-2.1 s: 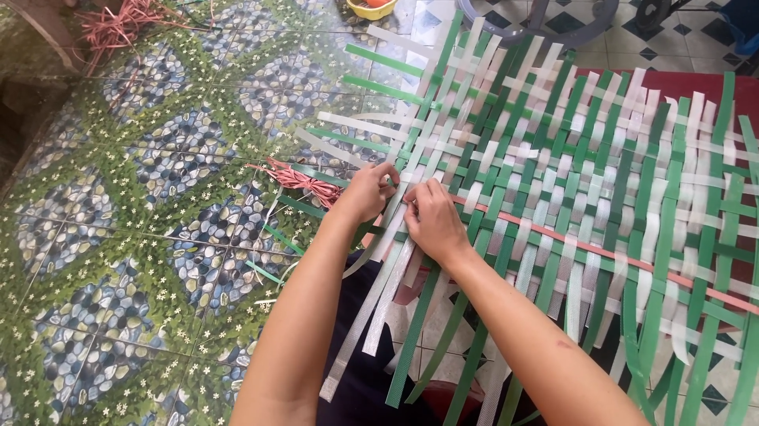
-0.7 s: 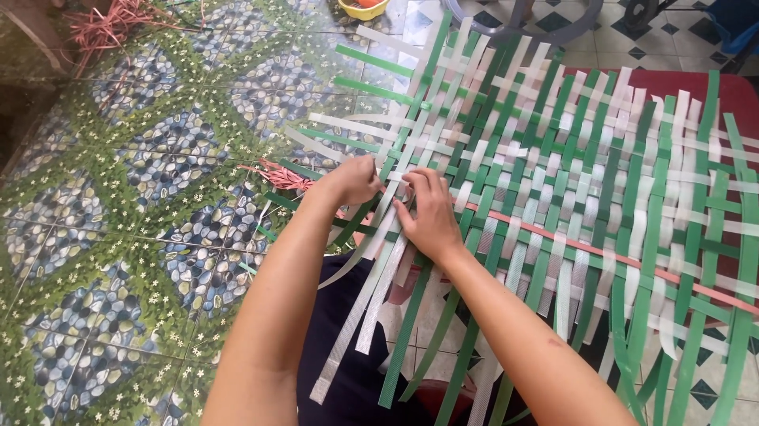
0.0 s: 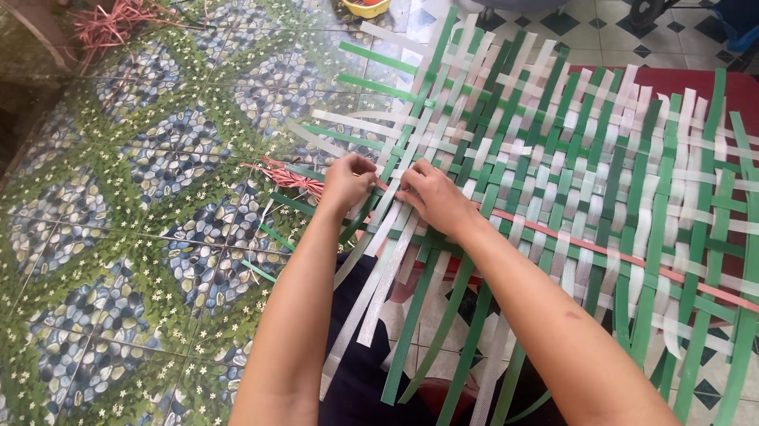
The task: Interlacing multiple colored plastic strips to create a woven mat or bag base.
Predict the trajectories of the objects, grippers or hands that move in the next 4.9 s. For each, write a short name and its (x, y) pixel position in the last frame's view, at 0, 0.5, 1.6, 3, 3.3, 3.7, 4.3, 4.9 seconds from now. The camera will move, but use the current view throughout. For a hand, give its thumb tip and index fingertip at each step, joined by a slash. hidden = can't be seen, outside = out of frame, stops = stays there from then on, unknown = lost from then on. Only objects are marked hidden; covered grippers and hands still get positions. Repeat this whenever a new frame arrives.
pink plastic strip: (557, 234) (552, 234) (551, 232) (544, 231) (538, 227) (530, 222) stops
left hand: (375, 177)/(376, 171) (362, 170)/(353, 160) (351, 170)/(345, 168) (371, 170)/(363, 170) (365, 169)/(361, 174) (361, 164)/(360, 170) (357, 162)/(358, 168) (369, 162)/(368, 170)
right hand: (399, 195)/(404, 191) (405, 187)/(407, 187) (397, 184)/(408, 187) (403, 182)/(414, 175) (385, 196)/(402, 167) stops

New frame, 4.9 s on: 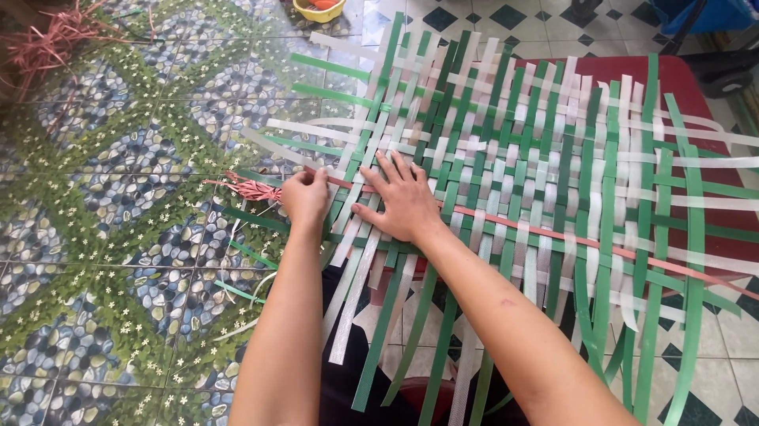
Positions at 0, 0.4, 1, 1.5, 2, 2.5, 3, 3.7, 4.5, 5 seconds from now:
pink plastic strip: (486, 217) (486, 218) (487, 220) (488, 221) (533, 231) (533, 231) (551, 243) (559, 248) (555, 243) (562, 243)
left hand: (328, 173)/(327, 180) (334, 183)/(332, 188) (344, 193)/(344, 195) (344, 184)/(337, 184) (467, 252)/(445, 232) (592, 265)/(572, 195) (579, 270)/(560, 207) (573, 263)/(558, 209) (574, 263)/(560, 212) (579, 265)/(565, 212)
right hand: (354, 209)/(362, 171) (352, 211)/(370, 165) (362, 198)/(375, 161) (436, 241)/(433, 223) (727, 259)/(717, 244) outside (731, 280)/(734, 282) (710, 271)/(692, 279) (691, 266)/(677, 276) (694, 266)/(682, 273)

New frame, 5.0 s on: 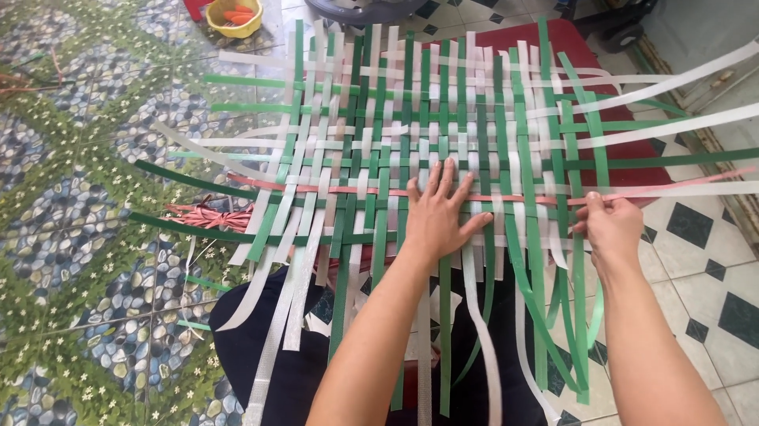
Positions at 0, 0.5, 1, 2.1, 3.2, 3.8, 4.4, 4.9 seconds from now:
pink plastic strip: (472, 198) (463, 199) (447, 194) (455, 195) (445, 195) stops
left hand: (491, 214)/(474, 170) (288, 172)/(289, 176) (247, 167)/(242, 184) (243, 182)/(255, 191) (206, 156)/(179, 176) (465, 211)/(469, 166) (460, 204)/(467, 178) (460, 193)/(462, 174)
right hand: (591, 196)/(583, 204) (573, 199)/(579, 209) (404, 172)/(431, 145) (357, 195)/(389, 150) (370, 181)/(389, 153) (530, 202)/(524, 173) (532, 209)/(521, 184) (533, 205)/(522, 182)

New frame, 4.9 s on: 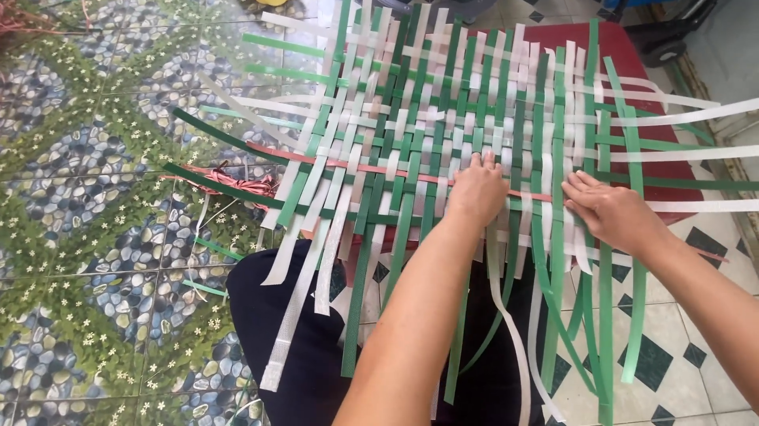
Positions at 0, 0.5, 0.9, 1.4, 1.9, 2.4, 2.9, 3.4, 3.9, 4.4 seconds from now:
green plastic strip: (637, 195) (659, 198) (664, 193) (666, 207) (633, 198) (622, 205) (621, 205) (616, 192) (617, 194) (632, 196)
left hand: (494, 189)/(498, 169) (503, 201)/(501, 166) (503, 203)/(500, 166) unknown
right hand: (569, 209)/(560, 185) (603, 210)/(597, 183) (607, 218)/(605, 187) (673, 263)/(690, 257) (641, 238)/(640, 239) (649, 220)/(652, 237) (587, 133)/(641, 139) (584, 137)/(620, 158) (585, 148)/(625, 140) (602, 185)/(621, 196)

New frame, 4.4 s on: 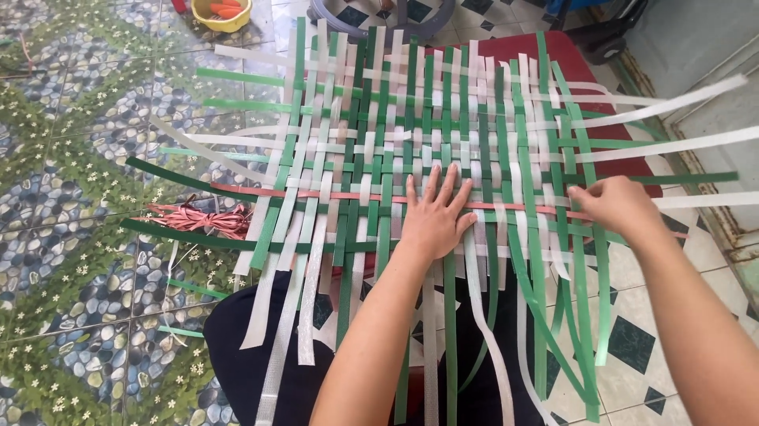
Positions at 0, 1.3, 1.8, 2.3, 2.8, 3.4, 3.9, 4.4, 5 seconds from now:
green and white woven mat: (417, 162) (417, 162) (417, 162) (417, 162) (422, 154) (427, 127) stops
green plastic strip: (594, 201) (586, 204) (585, 200) (585, 169) stops
left hand: (477, 212)/(471, 179) (477, 213)/(472, 180) (477, 212)/(472, 179) (471, 198)/(461, 164) (447, 207)/(414, 173) (458, 169)/(421, 139) (575, 198)/(522, 148) outside/(336, 415) (381, 407)/(368, 382)
right hand: (566, 189)/(584, 197) (585, 181)/(586, 194) (567, 168)/(582, 181) (528, 178)/(545, 147) (473, 200)/(496, 164) (629, 192)/(601, 163) (653, 350)/(657, 311) (501, 425)/(492, 404) (442, 404)/(436, 384)

